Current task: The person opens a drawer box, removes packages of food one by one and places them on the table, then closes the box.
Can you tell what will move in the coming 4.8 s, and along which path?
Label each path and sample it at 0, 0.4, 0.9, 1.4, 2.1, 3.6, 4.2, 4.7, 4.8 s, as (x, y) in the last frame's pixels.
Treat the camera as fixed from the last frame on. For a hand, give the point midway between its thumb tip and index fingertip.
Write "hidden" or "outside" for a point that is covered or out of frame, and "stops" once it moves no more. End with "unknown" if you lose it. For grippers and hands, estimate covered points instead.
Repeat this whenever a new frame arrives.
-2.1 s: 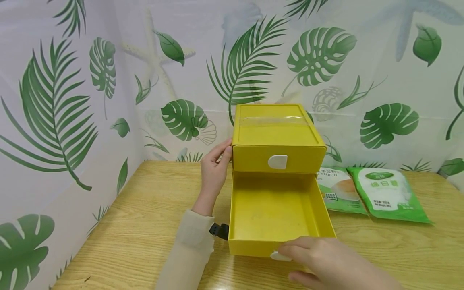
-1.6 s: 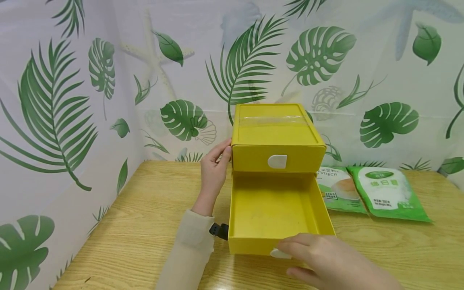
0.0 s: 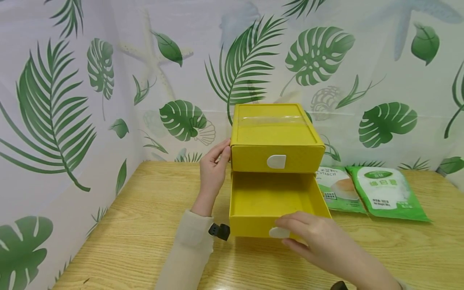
yellow drawer with white tab handle: (276, 207) (276, 205) (276, 202) (276, 201) (275, 200) (273, 191) (272, 186) stops
right hand: (280, 226) (281, 221) (281, 216) (279, 214) (277, 214) (275, 190) (275, 185) stops

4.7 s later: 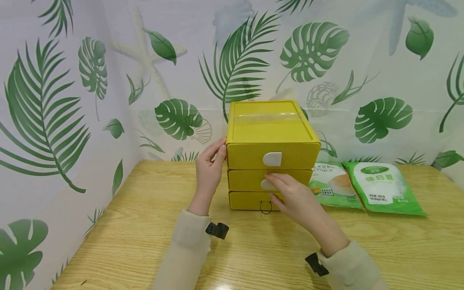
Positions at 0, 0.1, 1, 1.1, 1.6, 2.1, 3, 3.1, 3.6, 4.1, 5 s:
yellow drawer with black loop pull: (265, 201) (265, 201) (266, 201) (266, 201) (267, 201) (268, 207) (272, 224) (272, 225) (273, 230) (274, 233) (273, 234)
right hand: (271, 183) (271, 184) (269, 209) (269, 210) (271, 216) (271, 224) (280, 258) (280, 261) (280, 271) (284, 276) (278, 237)

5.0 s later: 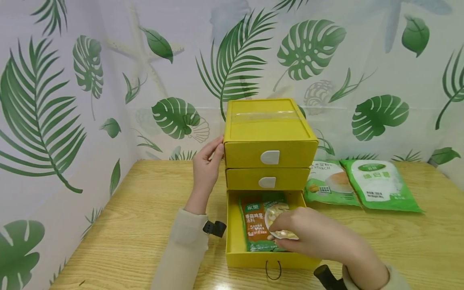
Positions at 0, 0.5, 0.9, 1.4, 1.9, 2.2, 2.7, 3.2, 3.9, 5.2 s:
green and brown soup mix packet: (270, 225) (270, 225) (270, 225) (269, 225) (265, 223) (255, 220) (254, 220) (254, 221) (252, 222) (269, 221)
right hand: (276, 235) (283, 227) (286, 230) (291, 233) (286, 232) (279, 234) (280, 231) (279, 216) (274, 212) (287, 205)

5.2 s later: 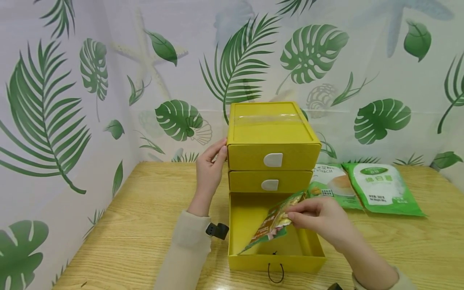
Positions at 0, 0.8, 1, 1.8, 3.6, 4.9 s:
green and brown soup mix packet: (276, 222) (346, 222) (359, 226) (350, 241) (355, 253) (350, 241)
right hand: (290, 208) (364, 204) (376, 207) (357, 222) (357, 244) (338, 233)

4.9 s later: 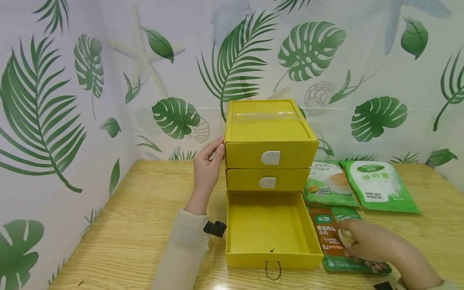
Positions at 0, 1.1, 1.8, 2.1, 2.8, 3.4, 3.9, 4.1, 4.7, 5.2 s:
yellow drawer with black loop pull: (271, 232) (271, 232) (271, 232) (271, 232) (271, 231) (271, 231) (270, 225) (270, 221) (269, 213) (266, 207)
right hand: (334, 231) (308, 205) (283, 258) (277, 278) (272, 287) (278, 274) (280, 255) (275, 251) (270, 232) (268, 215)

